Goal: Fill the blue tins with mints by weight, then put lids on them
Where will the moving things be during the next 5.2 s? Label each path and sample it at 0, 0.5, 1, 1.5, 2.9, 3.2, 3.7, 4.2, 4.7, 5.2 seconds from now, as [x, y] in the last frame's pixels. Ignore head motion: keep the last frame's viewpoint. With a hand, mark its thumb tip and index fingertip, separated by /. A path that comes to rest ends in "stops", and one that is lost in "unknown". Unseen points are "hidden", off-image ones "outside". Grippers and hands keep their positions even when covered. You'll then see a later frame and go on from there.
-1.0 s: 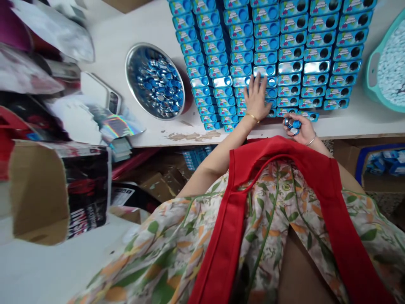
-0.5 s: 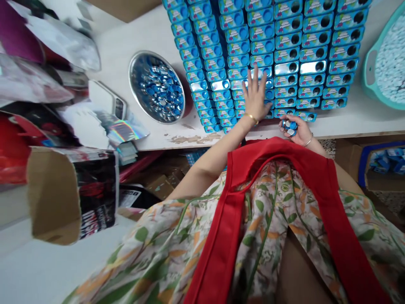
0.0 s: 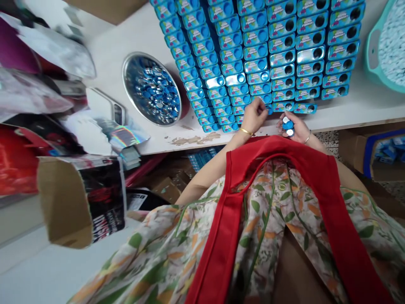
handful of small round blue lids: [288, 127] [291, 129] [292, 134] [294, 132] [313, 135] [313, 133] [299, 126] [296, 125] [298, 118] [299, 115]
left hand: [270, 109]/[266, 112] [271, 106]/[260, 108] [287, 128]/[288, 126] [289, 124]/[288, 123] [299, 108]/[299, 107] [300, 110]/[297, 103] [287, 111]/[287, 110] [284, 106]/[281, 103] [282, 98]/[283, 95] [290, 102]/[292, 98]
right hand: [283, 111]/[282, 117] [290, 111]/[285, 118] [292, 112]/[289, 134] [295, 110]/[291, 131] [319, 124]/[310, 129] [320, 121]/[311, 127] [304, 106]/[298, 119] [302, 103]/[293, 118] [295, 99]/[294, 107] [293, 96]/[294, 104]

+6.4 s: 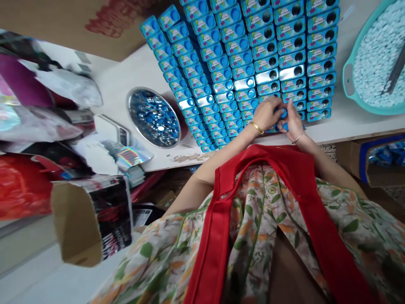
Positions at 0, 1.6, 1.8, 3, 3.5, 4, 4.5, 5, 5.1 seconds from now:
handful of small round blue lids: hidden hidden hidden [167, 107] [168, 123] [272, 109] [292, 106] [296, 95] [297, 94]
left hand: [280, 109]/[280, 109] [278, 84]/[270, 80] [272, 84]/[266, 80] [176, 140]/[178, 137] [169, 134]/[164, 127] [272, 120]/[270, 119] [270, 76]/[266, 81] [268, 77]/[270, 73] [268, 77]/[268, 74]
right hand: [294, 93]/[278, 106] [277, 101]/[281, 91] [270, 103]/[275, 90] [153, 100]/[159, 104] [161, 115]/[155, 113] [268, 93]/[263, 93] [287, 92]/[285, 88] [294, 80]/[291, 82] [295, 78]/[291, 81]

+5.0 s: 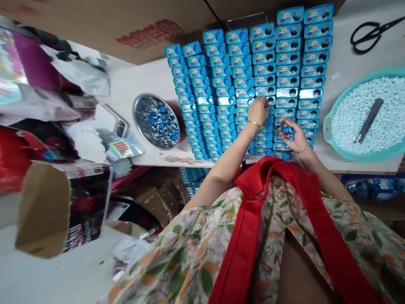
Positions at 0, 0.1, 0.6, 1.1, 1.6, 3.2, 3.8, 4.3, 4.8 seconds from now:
handful of small round blue lids: [286, 131] [286, 131] [289, 125] [283, 127] [287, 119] [280, 119] [281, 115] [277, 112] [282, 103]
left hand: [267, 109]/[269, 107] [267, 109]/[267, 106] [269, 107]/[266, 104] [276, 121]/[277, 119] [270, 101]/[266, 99] [277, 108]/[277, 108] [268, 85]/[262, 82] [276, 99]/[277, 99] [269, 74]/[264, 72]
right hand: [285, 120]/[284, 120] [286, 119]/[284, 119] [288, 114]/[287, 112] [283, 111]/[281, 114] [288, 99]/[282, 108] [286, 95]/[277, 111] [290, 85]/[276, 105] [283, 83]/[266, 101] [283, 80]/[275, 87]

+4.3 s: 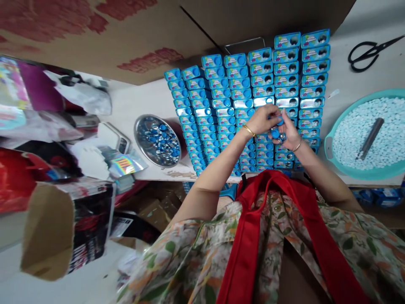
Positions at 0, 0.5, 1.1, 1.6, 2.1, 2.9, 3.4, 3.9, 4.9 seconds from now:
handful of small round blue lids: [278, 131] [282, 122] [276, 113] [282, 113] [283, 109] [283, 103] [281, 96] [281, 95] [294, 94]
left hand: [276, 117]/[277, 117] [268, 91]/[263, 89] [272, 90]/[274, 90] [268, 85]/[260, 81] [280, 102]/[282, 100] [271, 76]/[268, 73] [264, 61]/[262, 60] [267, 63]/[262, 55] unknown
right hand: [282, 104]/[266, 120] [283, 102]/[274, 106] [277, 93]/[273, 94] [284, 89]/[276, 98] unknown

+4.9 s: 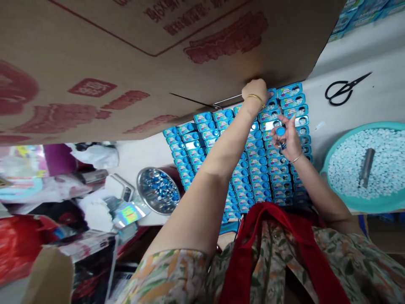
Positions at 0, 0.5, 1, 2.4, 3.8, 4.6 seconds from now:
handful of small round blue lids: [281, 136] [283, 140] [284, 142] hidden [296, 151] hidden
right hand: [295, 111]/[276, 117] [285, 121]/[279, 128] [284, 126]/[280, 129] [272, 123]/[274, 115] [311, 123]/[291, 133] [308, 136]/[289, 134]

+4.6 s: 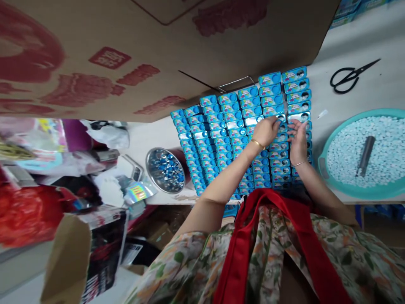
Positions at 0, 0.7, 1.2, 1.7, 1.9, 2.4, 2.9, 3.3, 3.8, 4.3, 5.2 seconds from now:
handful of small round blue lids: hidden hidden hidden hidden hidden [183, 157] [166, 177] [246, 183] [308, 178] [305, 158] [300, 158]
left hand: [281, 122]/[280, 127] [286, 118]/[279, 117] [200, 185]/[201, 180] [192, 200]/[199, 196] [191, 197]/[198, 193] [174, 175]/[173, 168] [171, 185]/[171, 179] [236, 188]/[238, 184] [279, 125]/[278, 126] [281, 122]/[277, 119] [281, 132]/[277, 134]
right hand: [309, 121]/[291, 120] [279, 144]/[280, 140] [190, 181]/[187, 172] [187, 170]/[184, 163] [182, 164]/[178, 161] [173, 151]/[176, 151] [157, 171]/[161, 172] [240, 175]/[243, 172] [306, 166]/[304, 166] [306, 145]/[302, 149] [296, 147]/[297, 150]

